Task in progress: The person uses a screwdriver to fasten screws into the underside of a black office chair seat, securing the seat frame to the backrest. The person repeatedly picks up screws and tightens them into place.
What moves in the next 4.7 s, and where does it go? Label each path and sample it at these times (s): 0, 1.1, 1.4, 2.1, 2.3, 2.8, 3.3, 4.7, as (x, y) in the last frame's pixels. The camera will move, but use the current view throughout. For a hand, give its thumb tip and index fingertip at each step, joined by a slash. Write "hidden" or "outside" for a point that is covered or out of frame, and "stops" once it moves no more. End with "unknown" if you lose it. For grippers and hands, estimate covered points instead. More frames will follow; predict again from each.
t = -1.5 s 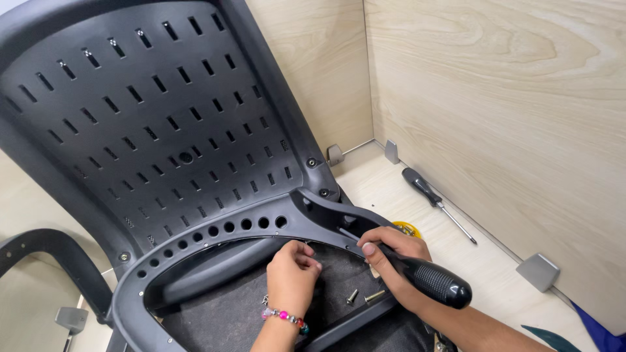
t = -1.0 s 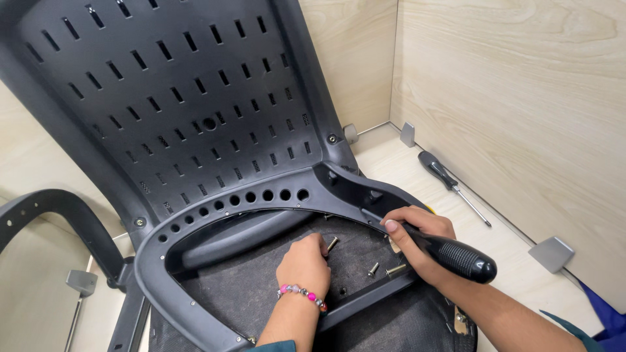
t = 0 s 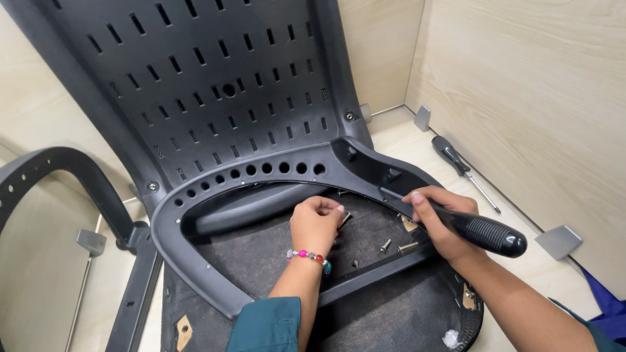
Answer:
large black-handled screwdriver: (462, 224) (460, 200) (418, 202) (367, 182) (351, 199) (374, 185) (352, 202) (375, 149)
black plastic armrest frame with round holes: (319, 166) (320, 159) (316, 163) (314, 163) (297, 165) (317, 162) stops
left hand: (341, 210)/(339, 212) (305, 176)/(321, 178) (291, 177)/(313, 177) (300, 184)/(310, 184) (298, 181)/(309, 182) (305, 174)/(314, 178) (293, 171)/(312, 181) (278, 185)/(304, 182)
right hand: (414, 195)/(406, 200) (403, 189)/(399, 184) (368, 193)/(362, 171) (319, 182)/(339, 159) (315, 186)/(330, 163) (331, 175)/(335, 170) (329, 184)/(330, 171) (329, 164)/(335, 162)

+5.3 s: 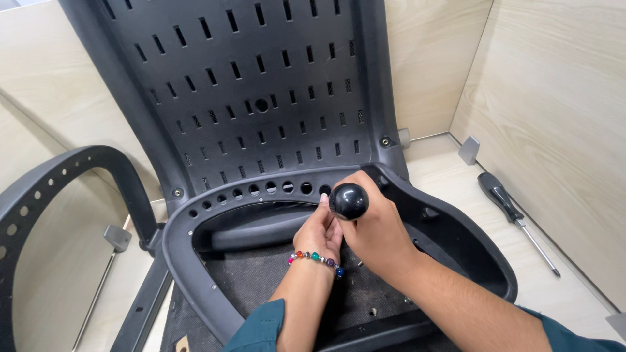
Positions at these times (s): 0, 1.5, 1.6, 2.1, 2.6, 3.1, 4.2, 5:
large black-handled screwdriver: (348, 201) (348, 182) (349, 183) (371, 179) (359, 173) (374, 195) (361, 189) (378, 182)
black plastic armrest frame with round holes: (342, 189) (324, 187) (326, 187) (345, 194) (326, 186) (343, 192) stops
left hand: (325, 199)/(329, 204) (322, 204)/(328, 199) (314, 198)/(328, 205) (320, 201)/(327, 203) (331, 206)/(328, 204) (335, 208)/(330, 203) (334, 207)/(330, 200) (330, 203)/(330, 204)
right hand: (333, 204)/(337, 201) (326, 204)/(339, 190) (332, 210)/(346, 194) (361, 219)/(345, 204) (345, 208)/(337, 198) (340, 208)/(358, 191) (340, 204)/(352, 193) (351, 202)/(355, 177)

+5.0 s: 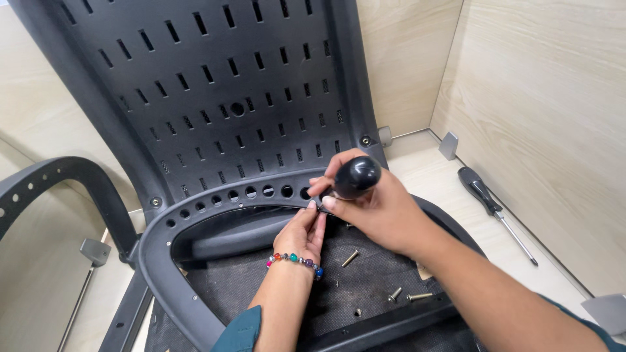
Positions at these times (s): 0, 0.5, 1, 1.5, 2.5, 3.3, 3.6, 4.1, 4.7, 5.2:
large black-handled screwdriver: (351, 181) (340, 183) (347, 199) (336, 182) (385, 161) (364, 158) (397, 152) (403, 156) (382, 183) (375, 185)
left hand: (312, 204)/(312, 204) (309, 203)/(310, 202) (306, 202)/(308, 197) (310, 205)/(309, 199) (316, 204)/(312, 205) (300, 198)/(312, 205) stops
right hand: (325, 202)/(328, 177) (324, 202)/(333, 189) (312, 203)/(328, 193) (315, 204)/(322, 174) (360, 176)/(369, 160) (357, 185)/(360, 187) (364, 171)/(358, 167) (362, 174)/(367, 160) (346, 202)/(348, 185) (337, 204)/(339, 188)

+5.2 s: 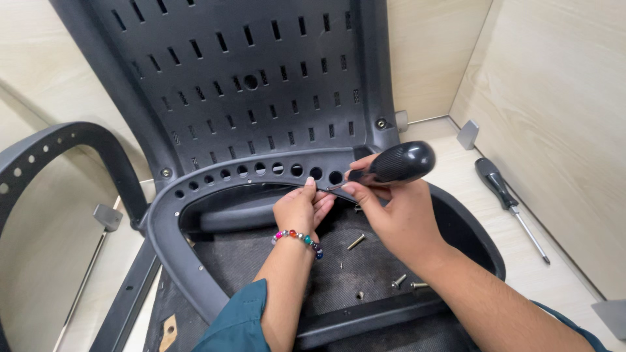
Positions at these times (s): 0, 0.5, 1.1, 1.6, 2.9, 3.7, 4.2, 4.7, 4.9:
large black-handled screwdriver: (388, 168) (356, 169) (362, 173) (384, 202) (371, 166) (360, 210) (394, 185) (401, 224) (396, 224)
left hand: (309, 180)/(320, 188) (322, 180)/(321, 190) (325, 181)/(322, 191) (324, 183)/(320, 193) (323, 185)/(320, 194) (324, 183)/(319, 194) (324, 183)/(321, 193) (324, 182)/(323, 193) (329, 182)/(322, 197)
right hand: (348, 186)/(351, 169) (337, 195)/(333, 181) (333, 190)/(341, 170) (362, 213)/(356, 210) (341, 195)/(339, 186) (341, 224)/(332, 210) (355, 201)/(351, 189) (370, 207)/(373, 182) (363, 207)/(365, 183)

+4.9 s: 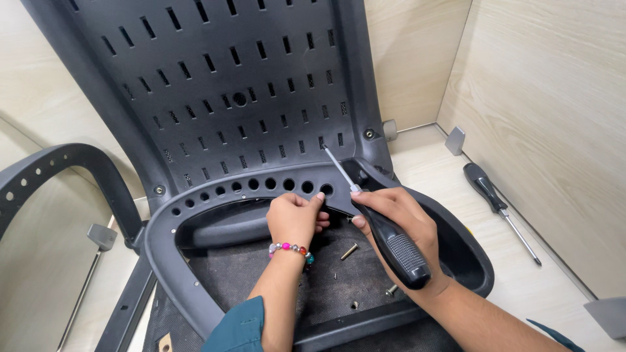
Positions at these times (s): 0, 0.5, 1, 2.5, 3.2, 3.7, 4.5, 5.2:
left hand: (322, 193)/(315, 208) (319, 197)/(312, 200) (318, 204)/(317, 195) (327, 196)/(315, 198) (320, 195)/(315, 198) (318, 191)/(311, 194) (313, 280)/(306, 270) (314, 281)/(306, 267)

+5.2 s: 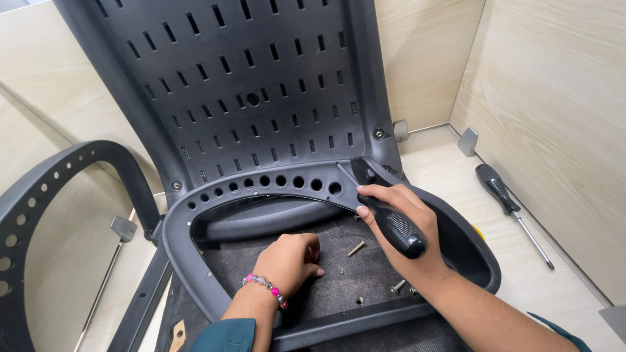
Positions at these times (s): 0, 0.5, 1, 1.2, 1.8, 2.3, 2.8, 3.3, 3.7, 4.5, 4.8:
large black-handled screwdriver: (386, 218) (387, 219) (389, 220) (389, 219) (387, 221) (394, 209) (395, 210) (329, 200) (308, 187) (299, 186) (289, 159)
black plastic armrest frame with round holes: (335, 183) (334, 184) (336, 185) (336, 184) (338, 185) (330, 182) (317, 184) (302, 183) (292, 180) stops
left hand: (321, 275)/(313, 260) (325, 276)/(314, 265) (318, 236)/(305, 241) (307, 223)/(295, 230) (255, 212)/(239, 209) (228, 193)/(242, 188) (228, 193)/(244, 196) (229, 195)/(252, 195) (256, 189)/(266, 194) stops
right hand: (359, 209)/(360, 189) (359, 210)/(362, 191) (361, 210)/(365, 186) (361, 210)/(364, 187) (356, 219)/(357, 192) (362, 210)/(362, 192) (363, 208)/(368, 190) (301, 185)/(318, 169) (275, 192)/(280, 180) (271, 194)/(276, 183) (264, 181)/(276, 170)

